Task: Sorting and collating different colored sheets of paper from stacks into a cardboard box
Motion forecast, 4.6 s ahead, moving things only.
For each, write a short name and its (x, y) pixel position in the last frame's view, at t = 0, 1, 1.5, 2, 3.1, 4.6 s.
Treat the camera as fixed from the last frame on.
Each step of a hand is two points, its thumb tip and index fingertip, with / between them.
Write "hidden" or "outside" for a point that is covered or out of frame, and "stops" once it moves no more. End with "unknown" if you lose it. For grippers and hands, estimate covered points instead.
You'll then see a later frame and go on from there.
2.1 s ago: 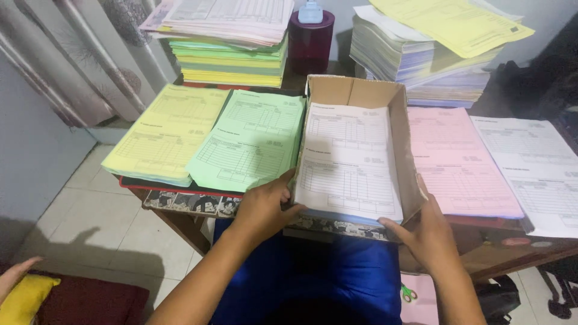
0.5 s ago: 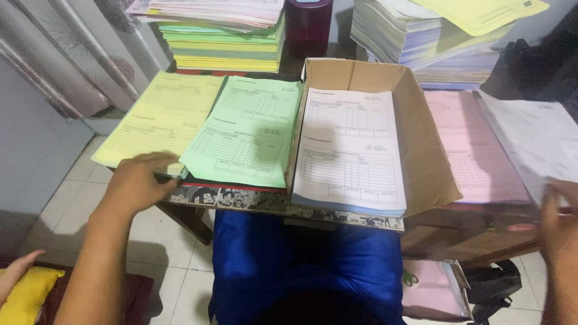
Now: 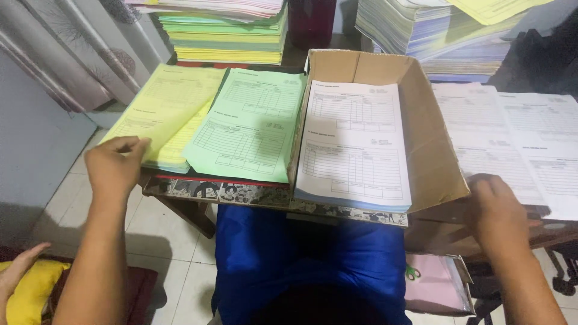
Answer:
yellow form sheet: (165, 113) (237, 118) (239, 118) (243, 117) (329, 143) (358, 142)
green form sheet: (247, 125) (247, 125) (291, 125) (291, 124) (362, 88) hidden
white form sheet: (483, 140) (489, 149) stops
pink form sheet: (476, 142) (476, 142) (459, 88) stops
left hand: (146, 141)/(142, 142) (271, 177)/(270, 172) (273, 167)/(267, 167) (265, 159)/(266, 162) (386, 201)/(381, 220) (349, 178)/(347, 156)
right hand: (474, 208)/(470, 188) (459, 216)/(467, 205) (459, 199)/(460, 190) (462, 197)/(466, 199) (458, 195)/(460, 189) (466, 193)/(470, 191)

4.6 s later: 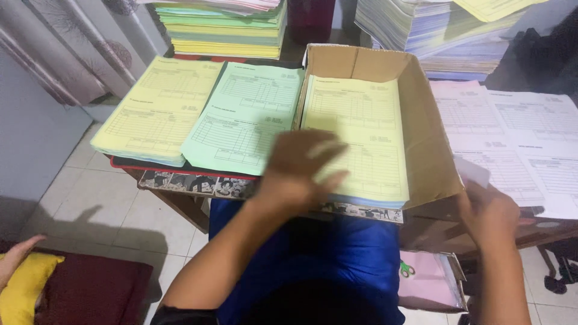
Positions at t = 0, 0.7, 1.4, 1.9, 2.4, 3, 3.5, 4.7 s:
cardboard box: (375, 126) (375, 126) (375, 126) (375, 126) (375, 126) (363, 126) (358, 129) (371, 129)
yellow form sheet: (354, 135) (317, 130) hidden hidden hidden hidden hidden hidden
white form sheet: (483, 144) (399, 138) (352, 142) (350, 135) (346, 136) (349, 138) stops
pink form sheet: (456, 86) (336, 161) hidden hidden hidden hidden hidden hidden
left hand: (345, 172)/(344, 150) (288, 144)/(290, 135) (293, 155)/(294, 137) (291, 156)/(292, 138) (289, 160)/(292, 140) (302, 191)/(287, 175) (300, 188)/(287, 178) (173, 152)/(174, 141)
right hand: (461, 189)/(465, 187) (353, 191)/(349, 178) (331, 220)/(329, 193) (353, 200)/(364, 181) (360, 161)/(381, 137) (394, 205)/(423, 191) (381, 206)/(414, 205) (543, 204)/(538, 190)

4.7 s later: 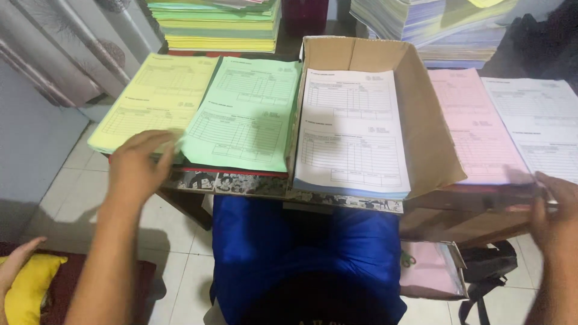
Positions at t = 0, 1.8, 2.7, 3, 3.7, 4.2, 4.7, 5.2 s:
yellow form sheet: (155, 102) (154, 90) (230, 105) stops
green form sheet: (244, 113) (244, 113) (244, 113) (244, 113) (244, 113) (244, 113) (288, 112) (287, 109)
white form sheet: (537, 135) (534, 124) (532, 128) (539, 125) (523, 118) (510, 111) (476, 129) (478, 130)
left hand: (172, 146)/(172, 136) (140, 117)/(136, 117) (254, 151)/(261, 148) (254, 152)/(262, 149) (254, 152)/(260, 153) (265, 158)/(267, 154) (267, 155)/(264, 154) (259, 148)/(259, 147)
right hand: (542, 188)/(538, 175) (544, 163)/(538, 166) (552, 183)/(550, 190) (550, 176)/(548, 182) unknown

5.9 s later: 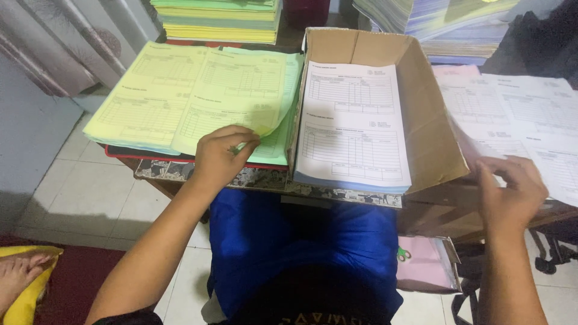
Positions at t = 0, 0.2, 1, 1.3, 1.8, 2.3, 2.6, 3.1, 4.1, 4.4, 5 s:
yellow form sheet: (235, 99) (237, 100) (245, 88) (307, 98) (348, 120) (357, 126) (357, 126) (355, 125) (344, 123) (344, 123) hidden
green form sheet: (291, 95) (292, 97) (275, 84) (329, 40) hidden hidden hidden hidden hidden hidden hidden
white form sheet: (488, 122) (487, 125) (477, 125) (479, 125) (479, 126) (477, 125) (477, 125) (478, 125) (437, 139) (389, 127) (362, 126)
pink form sheet: (461, 135) (463, 140) hidden hidden hidden hidden hidden hidden (383, 155) (325, 122) hidden
left hand: (258, 140)/(258, 139) (258, 143)/(259, 144) (244, 108)/(248, 104) (344, 157)/(338, 165) (377, 176)/(372, 193) (399, 226)/(406, 201) (379, 204)/(382, 167) (378, 201)/(365, 171) (294, 124)/(299, 115) (297, 129)/(297, 114) (296, 130)/(296, 116)
right hand: (484, 164)/(483, 161) (482, 165)/(477, 162) (450, 176)/(450, 159) (447, 176)/(450, 165) (447, 175)/(447, 164) (446, 174)/(451, 158) (446, 172)/(448, 159) (447, 174)/(451, 155) (400, 189)/(398, 168) (346, 177)/(339, 164) (326, 207)/(323, 169)

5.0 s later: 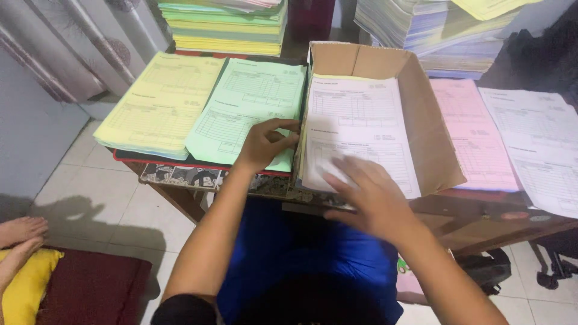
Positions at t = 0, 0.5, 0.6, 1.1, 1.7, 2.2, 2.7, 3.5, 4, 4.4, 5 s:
yellow form sheet: (161, 101) (161, 101) (161, 101) (161, 101) (161, 101) (161, 100) (160, 102) (159, 94) (182, 89) (231, 109) (241, 110)
white form sheet: (536, 147) (536, 147) (536, 147) (536, 147) (536, 147) (534, 145) (534, 143) (474, 139) stops
left hand: (296, 138)/(297, 125) (302, 182)/(297, 158) (306, 195)/(293, 172) (305, 185)/(303, 143) (233, 162)/(234, 138) (167, 161)/(166, 147) (169, 154)/(170, 145) (138, 130)/(132, 118) (176, 117)/(180, 114) (238, 159)/(256, 149) (254, 164)/(261, 158)
right hand: (324, 212)/(322, 175) (407, 208)/(424, 187) (406, 208)/(460, 174) (397, 199)/(408, 183) (496, 201)/(501, 189) (529, 209)/(527, 205) (571, 188)/(564, 186) (458, 199)/(457, 182) (437, 198)/(446, 183) (433, 192)/(441, 178) (442, 192)/(450, 196)

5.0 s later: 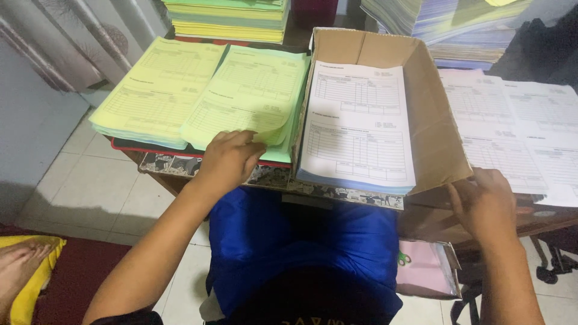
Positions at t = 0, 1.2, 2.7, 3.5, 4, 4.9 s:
yellow form sheet: (246, 99) (247, 100) (361, 138) (361, 128) (361, 128) hidden
green form sheet: (284, 144) (286, 135) (314, 193) hidden hidden hidden
white form sheet: (490, 134) (489, 137) (487, 136) (490, 136) (487, 128) (368, 127)
pink form sheet: (461, 73) (462, 74) (462, 73) (462, 74) (466, 136) hidden
left hand: (258, 156)/(266, 150) (265, 148)/(265, 141) (397, 248)/(414, 205) (310, 185)/(323, 172) (314, 153)/(312, 119) (322, 158)/(313, 121)
right hand: (450, 188)/(458, 192) (455, 177)/(460, 178) (449, 176)/(458, 174) (449, 177)/(454, 176) (484, 153)/(487, 162) (321, 190)/(319, 160)

